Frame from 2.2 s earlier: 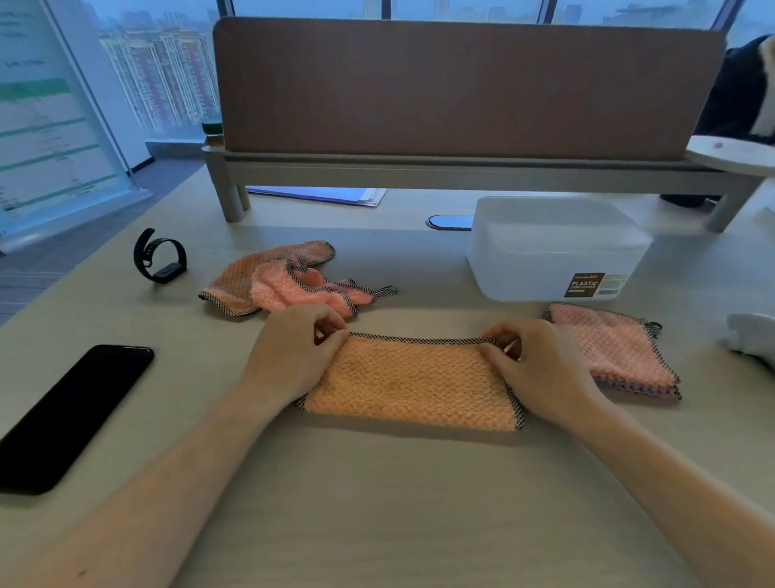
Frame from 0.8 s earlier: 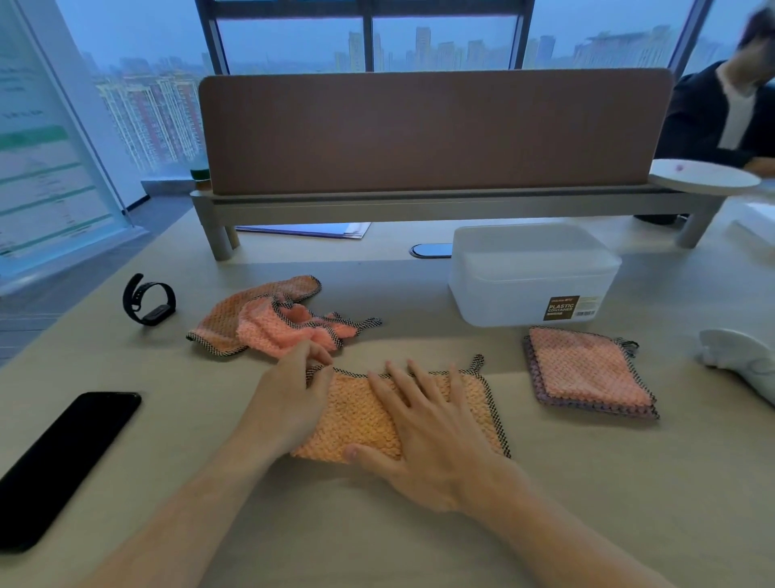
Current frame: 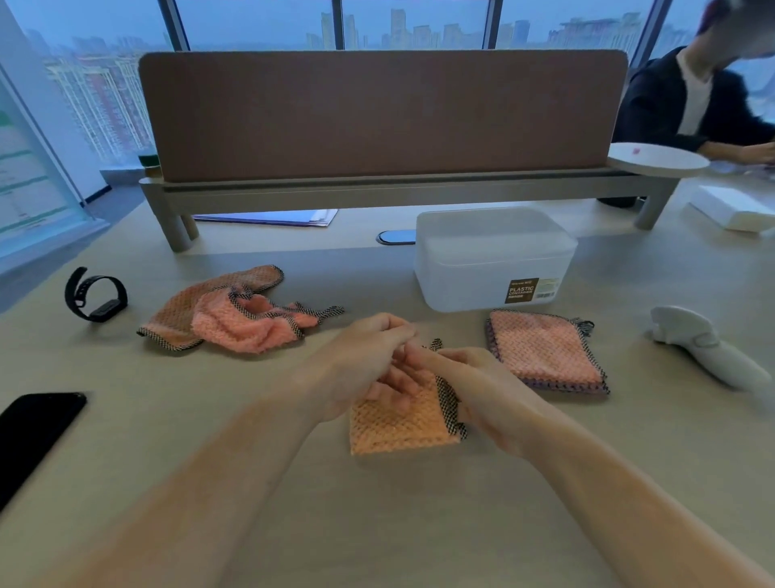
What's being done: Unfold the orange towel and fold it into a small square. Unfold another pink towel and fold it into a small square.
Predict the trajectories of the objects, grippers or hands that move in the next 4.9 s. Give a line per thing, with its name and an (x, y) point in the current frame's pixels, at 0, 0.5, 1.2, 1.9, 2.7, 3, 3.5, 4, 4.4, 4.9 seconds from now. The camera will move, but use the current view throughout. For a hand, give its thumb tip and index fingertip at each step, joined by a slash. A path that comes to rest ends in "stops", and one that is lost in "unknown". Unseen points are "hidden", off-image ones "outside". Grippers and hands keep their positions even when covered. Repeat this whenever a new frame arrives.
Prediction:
yellow-orange towel: (402, 418) (405, 400) (412, 401) (394, 403) (566, 332) (560, 336) (554, 339) (549, 361) (528, 341) (528, 341)
bright pink towel: (248, 321) (248, 321) (248, 321) (248, 321) (248, 321) (248, 321) (248, 321) (248, 321) (248, 321) (265, 323)
left hand: (415, 329)/(420, 339) (388, 359)/(386, 355) (403, 386)/(410, 348) (401, 366)/(382, 368) (535, 304)/(526, 282) (528, 319)/(534, 312) (526, 318)/(518, 300) (535, 330)/(525, 295) (447, 315)/(461, 290) (264, 330)/(262, 333)
right hand: (398, 345)/(404, 382) (421, 370)/(427, 343) (431, 405)/(442, 337) (403, 409)/(417, 346) (571, 312)/(581, 282) (559, 325)/(558, 314) (562, 326)/(567, 302) (545, 321)/(539, 298) (526, 315)/(533, 274) (310, 354)/(317, 320)

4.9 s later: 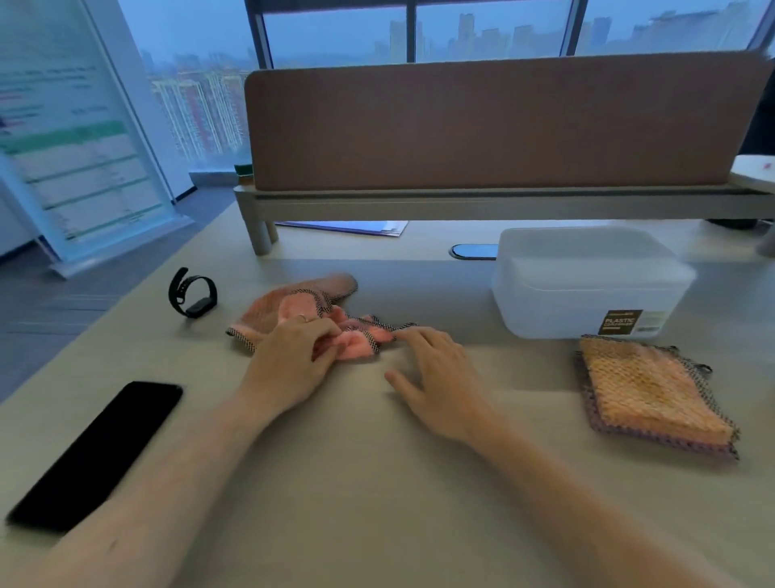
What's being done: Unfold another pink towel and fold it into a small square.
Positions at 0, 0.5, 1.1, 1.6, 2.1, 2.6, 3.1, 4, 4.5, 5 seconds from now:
bright pink towel: (341, 333) (371, 297) (449, 292) (387, 348) (460, 384) (487, 368) (455, 354) (416, 443) stops
left hand: (343, 342)/(340, 344) (351, 261)/(325, 259) (428, 253)/(427, 207) (376, 254)/(350, 261) (337, 249)/(338, 257) (491, 377)/(458, 354) (324, 324)/(331, 315) (372, 353)/(367, 323) (389, 386)/(373, 329) (363, 445)/(359, 430)
right hand: (388, 372)/(394, 336) (400, 243)/(404, 256) (415, 205)/(422, 213) (476, 277)/(484, 289) (472, 262)/(475, 264) (465, 261)/(474, 269) (525, 247)/(527, 256) (443, 348)/(449, 316) (416, 400)/(435, 338) (448, 447)/(449, 407)

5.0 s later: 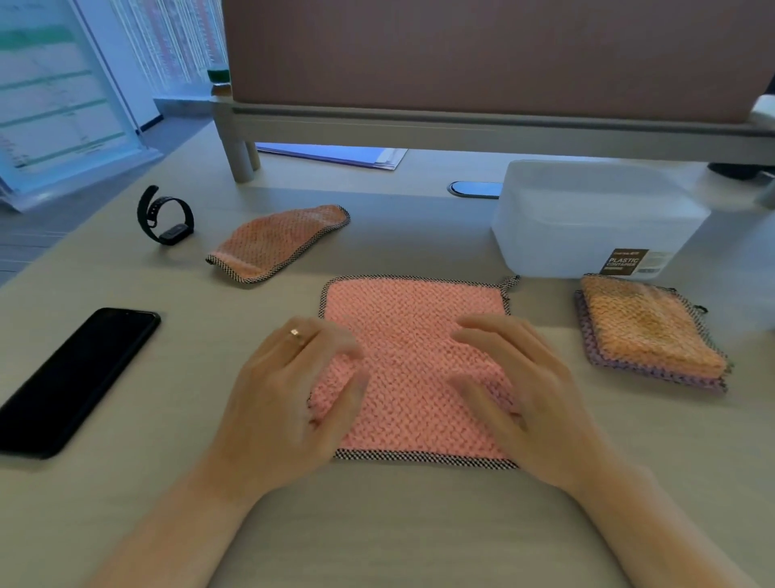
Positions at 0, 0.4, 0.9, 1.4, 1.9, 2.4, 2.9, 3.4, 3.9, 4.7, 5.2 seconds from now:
bright pink towel: (414, 367) (421, 366) (419, 354) (427, 327) (425, 313) (413, 320) (412, 320) (417, 322) (453, 317) (504, 351) (490, 326)
left hand: (365, 370)/(359, 356) (333, 426)/(356, 420) (332, 403)/(345, 396) (338, 285)/(346, 285) (349, 268)/(353, 267) (354, 280)/(355, 275) (367, 270)/(353, 271) (371, 281)/(352, 285) (456, 248)/(433, 257) (539, 301)/(520, 312) (448, 290)/(447, 284)
right hand: (452, 374)/(453, 336) (502, 466)/(492, 441) (519, 424)/(510, 413) (523, 299)/(518, 294) (502, 273)/(502, 271) (457, 282)/(468, 245) (411, 331)/(450, 274) (413, 346)/(450, 282) (466, 301)/(477, 261) (542, 312)/(534, 309) (532, 332)/(533, 304)

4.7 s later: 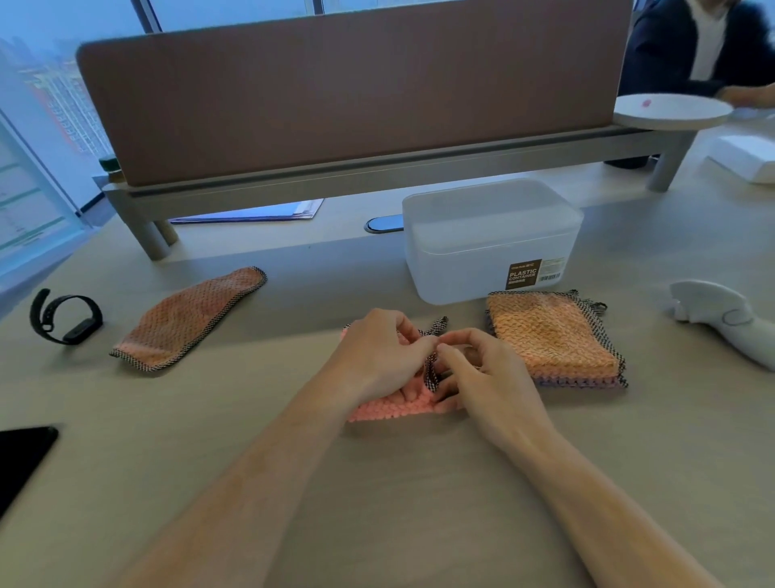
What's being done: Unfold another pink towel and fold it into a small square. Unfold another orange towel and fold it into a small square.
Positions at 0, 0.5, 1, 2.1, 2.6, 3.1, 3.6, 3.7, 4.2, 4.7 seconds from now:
bright pink towel: (400, 398) (387, 374) (383, 398) (514, 264) (549, 326) (554, 326) (547, 341) (544, 332) (558, 328) (558, 328)
salmon-orange towel: (184, 319) (184, 319) (184, 319) (184, 319) (184, 319) (184, 319) (184, 319) (184, 319) (200, 308) (291, 375)
left hand: (436, 336)/(423, 348) (355, 339)/(354, 331) (388, 366)/(394, 324) (499, 204)/(491, 202) (522, 281)/(499, 279) (521, 284)/(514, 286) (550, 328)/(541, 290) (543, 330)/(525, 291) (198, 346)/(181, 333) (226, 317)/(233, 337)
right hand: (440, 347)/(434, 344) (437, 366)/(434, 338) (381, 360)/(380, 313) (546, 240)/(535, 239) (571, 302)/(583, 249) (586, 297)/(595, 245) (547, 319)/(538, 289) (555, 316)/(551, 286) (451, 361)/(451, 302) (322, 356)/(317, 346)

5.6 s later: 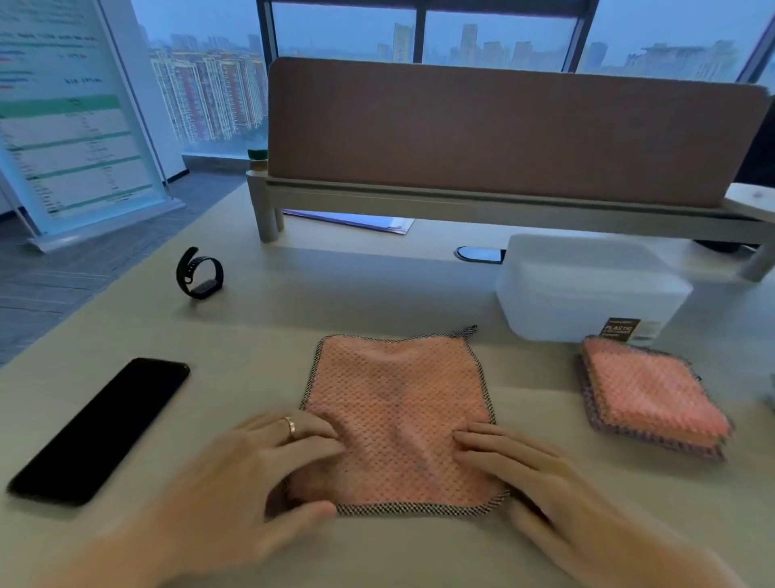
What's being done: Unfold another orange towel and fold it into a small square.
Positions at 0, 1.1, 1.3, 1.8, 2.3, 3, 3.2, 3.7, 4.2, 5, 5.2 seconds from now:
salmon-orange towel: (400, 422) (395, 422) (396, 424) (399, 436) (399, 393) (387, 392) (380, 389) (381, 388) (416, 389) (457, 399) (457, 405)
left hand: (332, 500)/(344, 457) (337, 504)/(346, 460) (310, 521)/(321, 494) (304, 485)/(316, 474) (329, 351)/(330, 353) (333, 356)/(327, 354) (342, 350)/(328, 346) (347, 330)/(333, 347) (408, 298)/(408, 318) (463, 351)/(466, 340) (463, 359)/(468, 355)
right hand: (495, 496)/(455, 456) (454, 509)/(439, 414) (483, 529)/(469, 478) (518, 498)/(500, 497) (468, 361)/(469, 361) (431, 362)/(433, 327) (394, 396)/(409, 346) (385, 409)/(407, 342) (441, 376)/(450, 324) (487, 381)/(489, 376) (488, 393)/(491, 377)

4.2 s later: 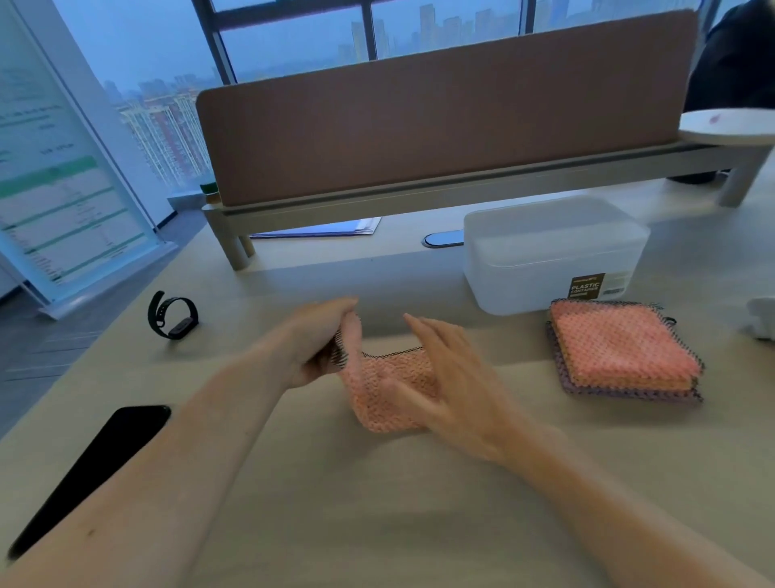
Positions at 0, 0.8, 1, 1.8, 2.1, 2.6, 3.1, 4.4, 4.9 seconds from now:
salmon-orange towel: (381, 388) (425, 390) (427, 396) (429, 396) (426, 387) (432, 396) (434, 397) (614, 314) (624, 324)
left hand: (361, 301)/(361, 321) (427, 342)/(431, 330) (430, 348)/(434, 344) (437, 349)/(453, 332) (438, 333)/(431, 338) (449, 346)/(426, 346) (444, 399)/(437, 341) (594, 263)/(563, 261) (597, 285)/(579, 261)
right hand: (387, 374)/(403, 318) (449, 367)/(454, 361) (453, 378)/(457, 361) (466, 376)/(444, 337) (460, 370)/(459, 355) (466, 381)/(488, 408) (437, 368)/(425, 334) (632, 281)/(663, 233) (638, 284)/(665, 238)

